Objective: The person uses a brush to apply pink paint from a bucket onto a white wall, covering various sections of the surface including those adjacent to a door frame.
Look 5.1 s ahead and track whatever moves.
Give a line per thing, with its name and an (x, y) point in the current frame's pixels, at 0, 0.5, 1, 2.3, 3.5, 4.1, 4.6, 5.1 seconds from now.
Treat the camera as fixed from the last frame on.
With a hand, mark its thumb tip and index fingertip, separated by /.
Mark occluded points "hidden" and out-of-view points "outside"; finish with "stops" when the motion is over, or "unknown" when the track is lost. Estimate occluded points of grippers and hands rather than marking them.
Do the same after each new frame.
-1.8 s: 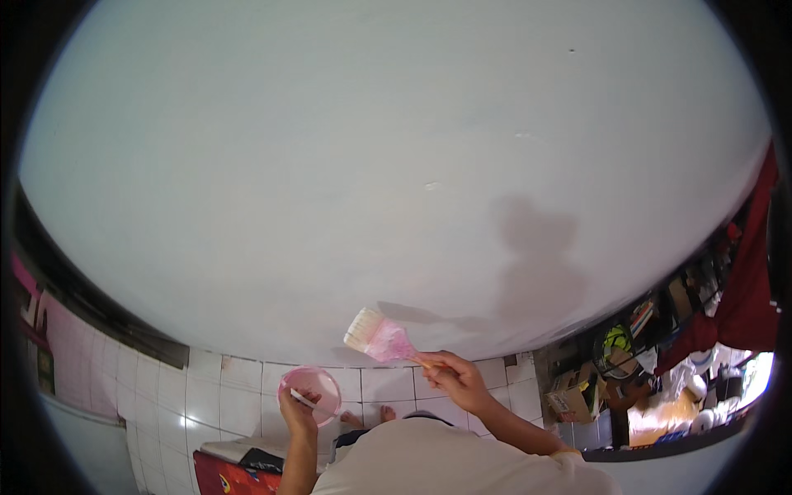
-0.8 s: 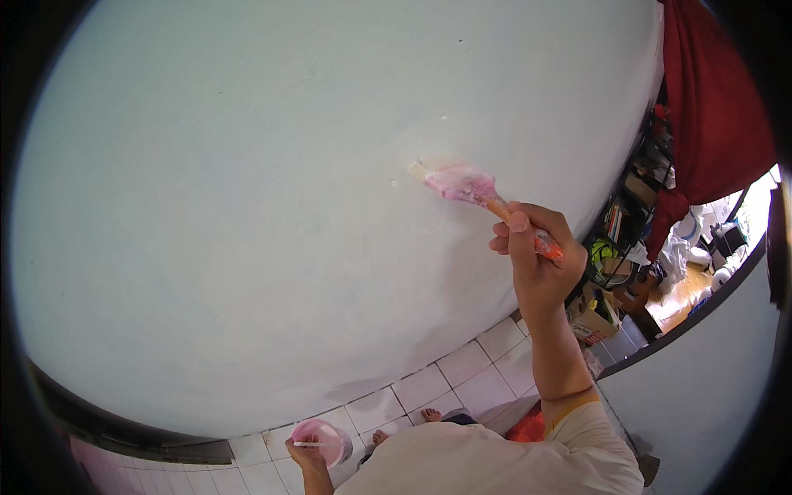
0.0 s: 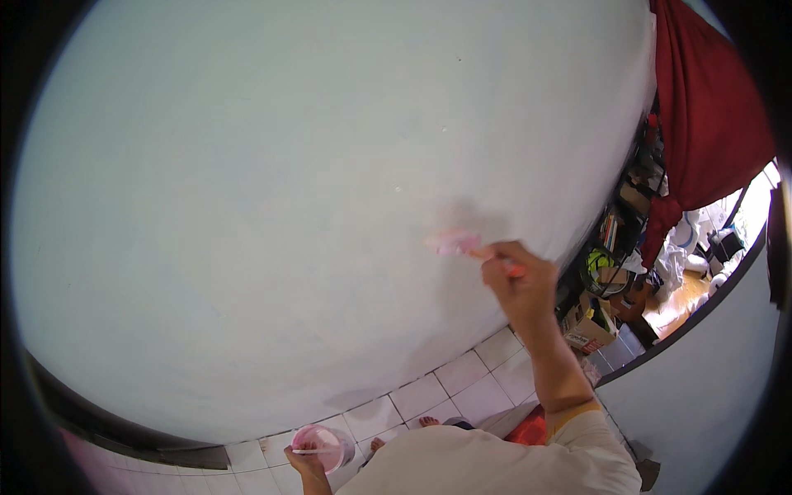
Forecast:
pink paintbrush with orange handle: (465, 245) (451, 208) (378, 222) (356, 244) (341, 445) hidden hidden hidden
small pink paint bucket: (321, 449) (320, 452) (325, 457) (325, 466) (341, 473) (357, 467) (363, 462) (368, 445)
left hand: (287, 445)/(298, 443) (290, 449)/(299, 447) (295, 454)/(303, 452) (309, 460)/(317, 456) (311, 463)/(325, 457) (324, 450)/(345, 448) (331, 442)/(354, 444) (346, 425)/(363, 426)
right hand: (484, 259)/(487, 252) (498, 239)/(501, 232) (402, 219)/(410, 223) (436, 235)/(424, 230) (352, 431)/(338, 429) (357, 445)/(355, 442) (364, 450)/(362, 448) (355, 436)/(357, 442)

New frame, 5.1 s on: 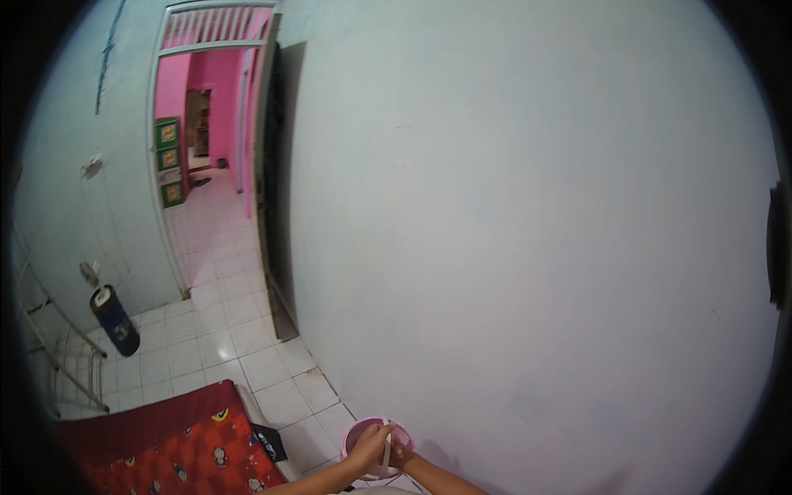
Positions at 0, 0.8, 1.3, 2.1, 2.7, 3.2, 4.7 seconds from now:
small pink paint bucket: (376, 447) (435, 473) outside outside outside hidden hidden
left hand: (393, 425)/(395, 440) (441, 459)/(442, 469) (471, 485)/outside outside outside unknown
right hand: (374, 437)/(367, 440) (432, 461)/(424, 458) (449, 494)/(451, 486) outside outside unknown

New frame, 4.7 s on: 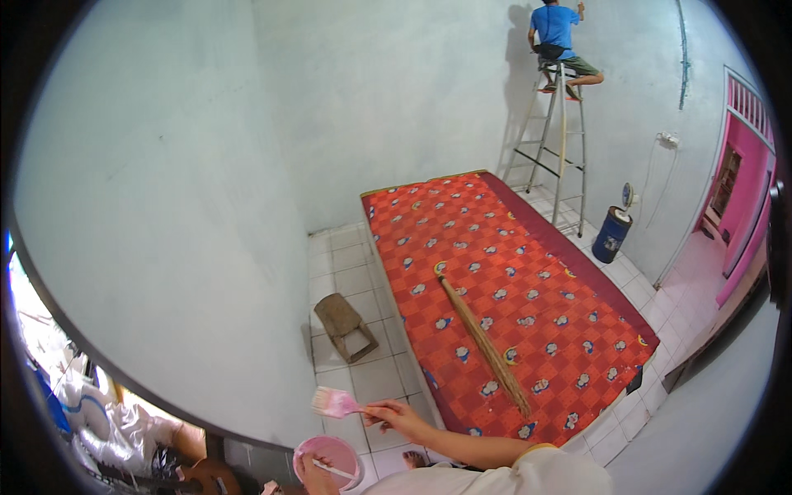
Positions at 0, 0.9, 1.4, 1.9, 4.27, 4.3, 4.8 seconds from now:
pink paintbrush with orange handle: (343, 405) (335, 337) (308, 321) (301, 311) (273, 303) (272, 303) (274, 283)
small pink paint bucket: (329, 463) (377, 374) (327, 348) (326, 337) hidden hidden (301, 302)
left hand: (311, 453)/(310, 450) (349, 353)/(353, 352) (319, 332)/(325, 336) (312, 322)/(318, 328) (285, 304)/(292, 305) (285, 303)/(292, 304) (293, 286)/(297, 288)
right hand: (375, 409)/(369, 407) (354, 349)/(353, 347) (354, 219)/(345, 206) (365, 165)/(374, 163) (251, 210)/(241, 207) (250, 222)/(241, 215) (297, 282)/(296, 283)

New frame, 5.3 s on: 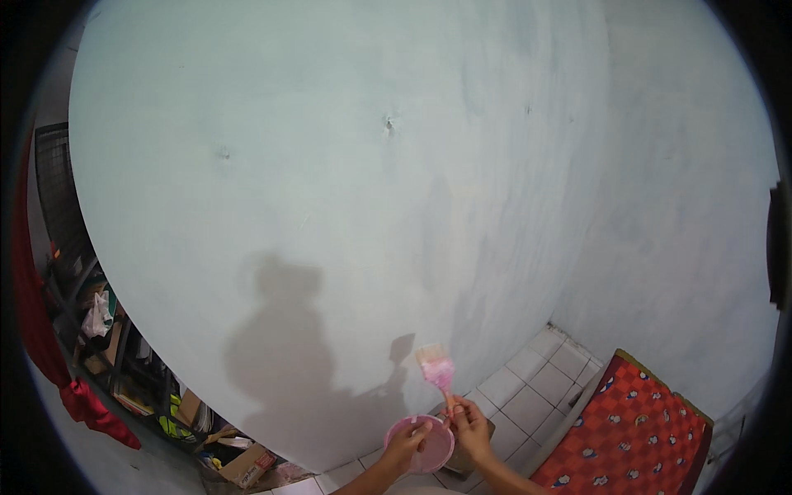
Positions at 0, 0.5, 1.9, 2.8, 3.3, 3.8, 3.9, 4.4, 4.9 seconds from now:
pink paintbrush with orange handle: (439, 374) (488, 293) (420, 133) (382, 67) (367, 121) (369, 183) (378, 193) (404, 62) (428, 115)
small pink paint bucket: (421, 444) (359, 467) (327, 467) (330, 467) (322, 472) (329, 468) stops
left hand: (430, 424)/(435, 426) (361, 449)/(366, 451) (318, 457)/(334, 459) (316, 456)/(327, 457) (312, 462)/(322, 462) (320, 455)/(332, 455) stops
right hand: (457, 406)/(453, 401) (511, 330)/(506, 325) (440, 170)/(442, 157) (405, 100)/(406, 90) (388, 157)/(390, 145) (392, 223)/(394, 207) (406, 229)/(405, 211) (424, 93)/(425, 87) (451, 148)/(450, 139)

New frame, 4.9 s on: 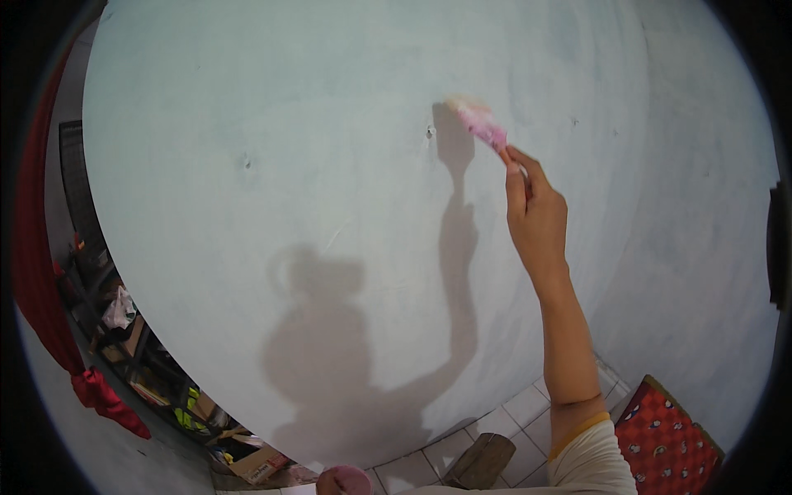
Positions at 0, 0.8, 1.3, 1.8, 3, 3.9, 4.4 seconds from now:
pink paintbrush with orange handle: (486, 129) (489, 215) (520, 77) (524, 142) (510, 89) (523, 132) (517, 14)
small pink paint bucket: (345, 481) (350, 473) (347, 466) (359, 464) (360, 471) hidden hidden
left hand: (337, 471)/(350, 472) (346, 463)/(357, 461) (340, 465)/(349, 464) (344, 463)/(354, 465) (347, 471)/(355, 470) (349, 466)/(355, 466) (352, 466)/(356, 466)
right hand: (512, 168)/(509, 157) (510, 256)/(511, 239) (536, 107)/(533, 97) (551, 174)/(553, 157) (536, 128)/(533, 110) (549, 170)/(546, 152) (537, 41)/(537, 28)

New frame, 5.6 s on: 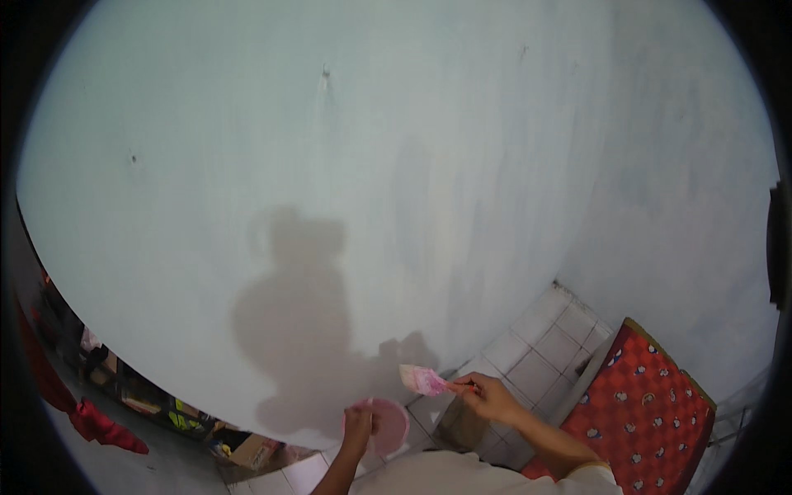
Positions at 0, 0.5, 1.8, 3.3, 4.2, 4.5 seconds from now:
pink paintbrush with orange handle: (432, 384) (432, 374) (431, 371) outside (503, 11) (485, 14)
small pink paint bucket: (380, 428) (407, 381) (397, 372) hidden hidden hidden
left hand: (367, 401)/(370, 408) (388, 349)/(395, 358) (389, 336)/(392, 345) (329, 436)/(335, 443) (326, 441)/(333, 448) (328, 443)/(334, 451)
right hand: (462, 388)/(458, 381) (456, 381)/(454, 369) (468, 365)/(459, 370) outside outside outside

